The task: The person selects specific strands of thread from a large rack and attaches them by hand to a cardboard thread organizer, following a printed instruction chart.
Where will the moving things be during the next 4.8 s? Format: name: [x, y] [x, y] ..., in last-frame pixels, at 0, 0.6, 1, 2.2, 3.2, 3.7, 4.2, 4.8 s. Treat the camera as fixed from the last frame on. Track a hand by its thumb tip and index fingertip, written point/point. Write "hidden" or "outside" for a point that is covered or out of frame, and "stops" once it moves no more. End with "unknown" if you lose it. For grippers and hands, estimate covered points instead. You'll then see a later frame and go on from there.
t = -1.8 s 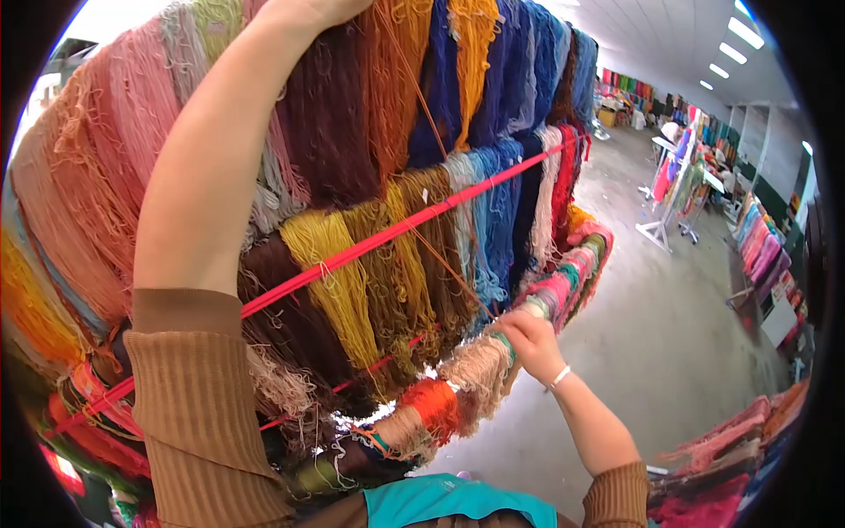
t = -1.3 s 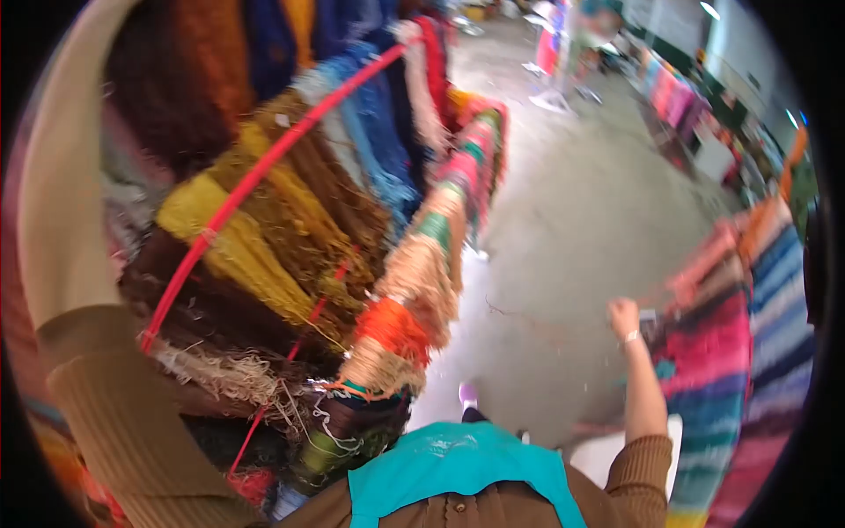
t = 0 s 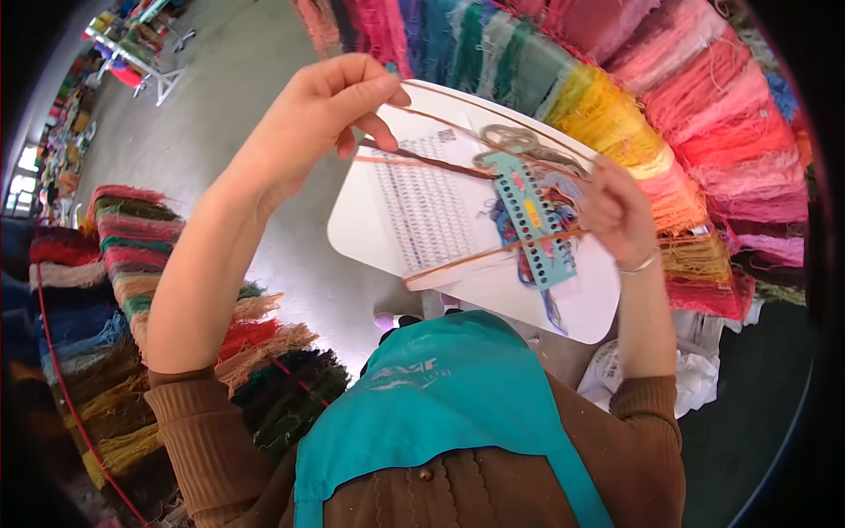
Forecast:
orange-brown thread strand: [508, 119] [566, 223] [586, 231] [601, 240] [498, 171] [363, 167] [414, 163] [414, 163]
teal cardboard thread organizer: [531, 218] [554, 212] [541, 214] [544, 214] [539, 212] [531, 214] [526, 214] [503, 201]
left hand: [398, 81]/[403, 101] [532, 213]/[529, 218] [498, 195]/[504, 201] [503, 184]/[506, 188] [481, 163]/[474, 173] [238, 167]/[233, 151] [410, 264]/[411, 238] [400, 254]/[400, 232]
right hand: [605, 171]/[605, 186] [567, 222]/[569, 173] [515, 202]/[515, 190] [513, 181]/[515, 180] [515, 166]/[512, 162] [514, 174]/[513, 164] [533, 227]/[550, 191] [505, 212]/[524, 172]

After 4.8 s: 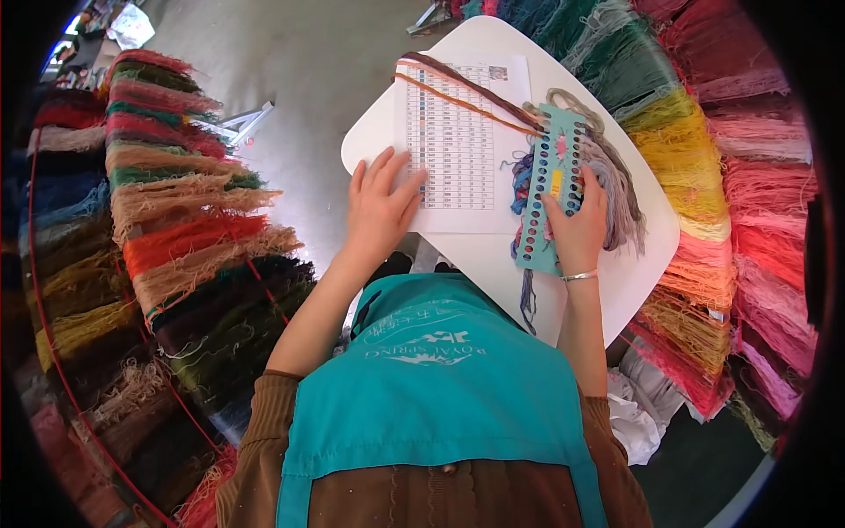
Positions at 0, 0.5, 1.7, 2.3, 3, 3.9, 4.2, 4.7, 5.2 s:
teal cardboard thread organizer: [553, 189] [549, 184] [540, 178] [424, 145] hidden hidden hidden hidden hidden
left hand: [413, 198]/[423, 173] [415, 203]/[424, 186] [400, 198]/[419, 177] [106, 168]/[100, 144] unknown
right hand: [547, 199]/[585, 167] [546, 197]/[580, 167] [542, 197]/[578, 168] [283, 136]/[279, 113] [116, 151]/[114, 149] unknown

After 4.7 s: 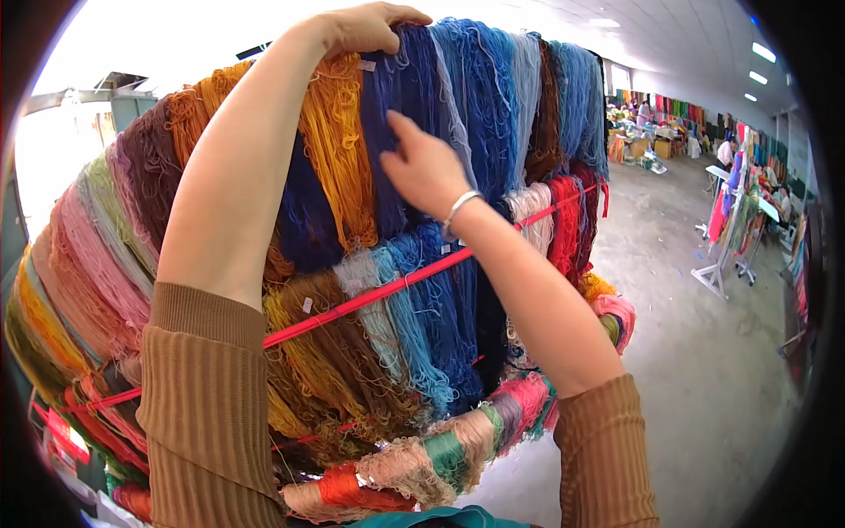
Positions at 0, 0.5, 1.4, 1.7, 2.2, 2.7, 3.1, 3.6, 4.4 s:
pale blue thread strand: hidden hidden hidden hidden hidden hidden [466, 97] [469, 104] [497, 164]
left hand: [392, 47]/[432, 23] [376, 55]/[437, 26] [434, 47]/[423, 22] [425, 49]/[423, 23] unknown
right hand: [388, 153]/[394, 115] [369, 192]/[374, 151] [463, 112]/[463, 111] [471, 107]/[477, 105] [471, 106]/[474, 107] [468, 86]/[474, 86] [483, 88]/[479, 90] [459, 112]/[464, 111] [508, 205]/[498, 208]

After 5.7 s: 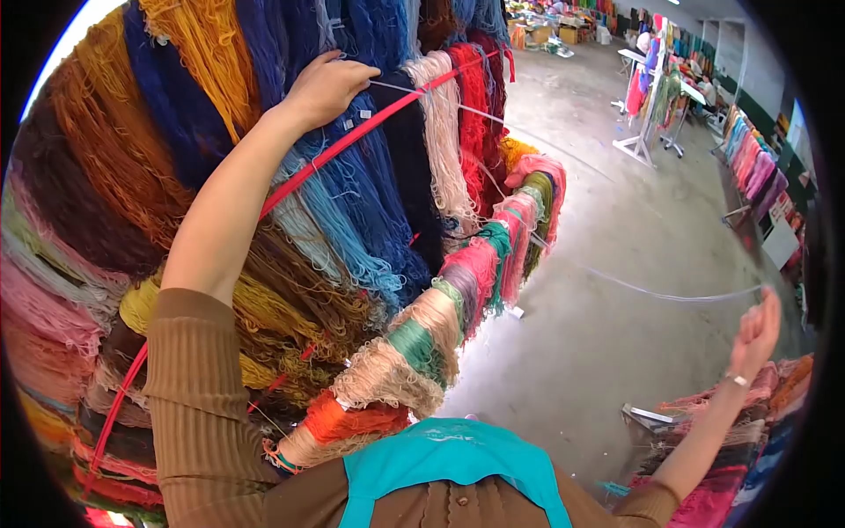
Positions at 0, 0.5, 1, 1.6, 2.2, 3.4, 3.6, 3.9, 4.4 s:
pale blue thread strand: [673, 297] [789, 337] [748, 199] outside outside [533, 116] [528, 150] [529, 206] hidden
left hand: [363, 84]/[375, 74] [355, 93]/[366, 82] [366, 101]/[363, 85] [369, 109]/[365, 84] [369, 110]/[364, 83] [358, 35]/[347, 34] outside outside outside

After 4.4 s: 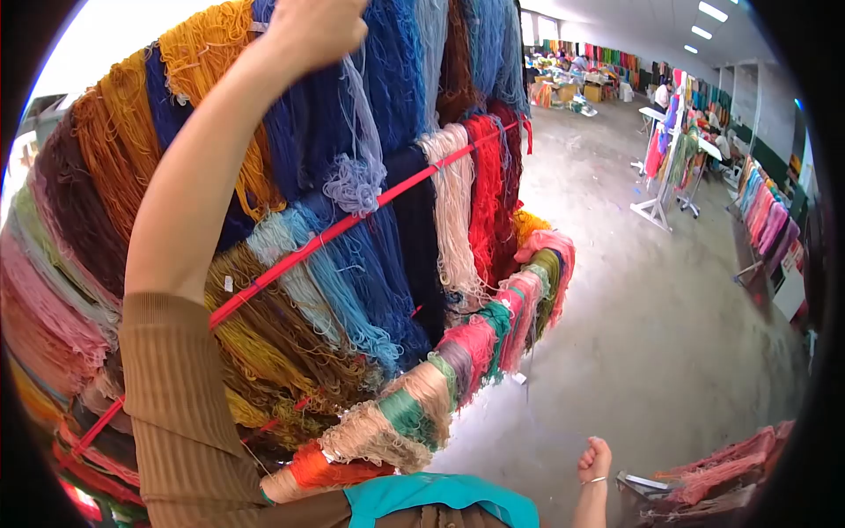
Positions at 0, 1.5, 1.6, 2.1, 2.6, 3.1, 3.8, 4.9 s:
left hand: [361, 16]/outside outside outside unknown

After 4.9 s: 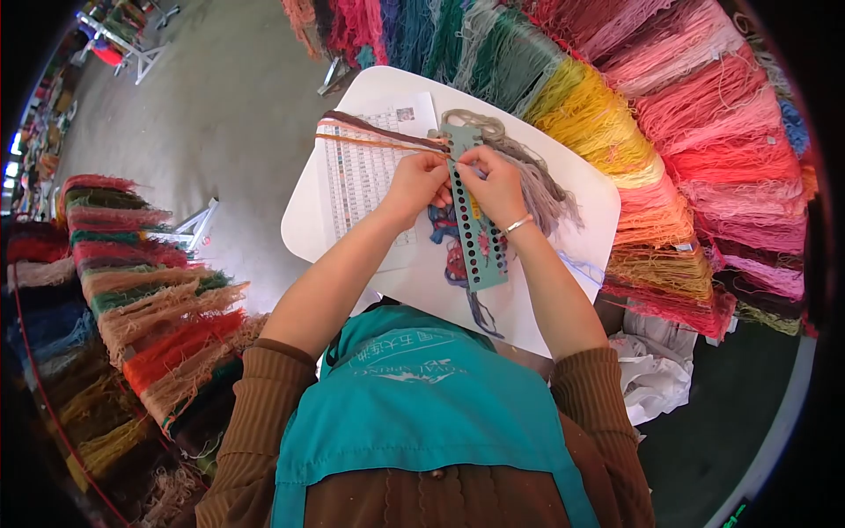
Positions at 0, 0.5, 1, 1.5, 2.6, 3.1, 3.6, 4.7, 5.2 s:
pale blue thread strand: [570, 261] [572, 258] [455, 167] [295, 186] [363, 183] stops
teal cardboard thread organizer: [475, 209] [474, 209] [474, 209] [470, 212] [474, 228] [474, 228] [469, 220] [468, 213] [467, 211]
left hand: [447, 170]/[451, 172] [443, 179]/[448, 188] [441, 164]/[433, 170] [159, 192]/[159, 203] [278, 265]/[273, 258] [331, 281]/[328, 277] [344, 259]/[343, 243] [351, 263]/[354, 245] [352, 267]/[356, 249]
right hand: [461, 168]/[465, 161] [445, 172]/[459, 163] [452, 157]/[458, 163] [452, 164]/[458, 164] [285, 375]/[292, 367] [357, 372]/[359, 363] [497, 234]/[507, 210] [485, 234]/[497, 204] [484, 233]/[496, 204]

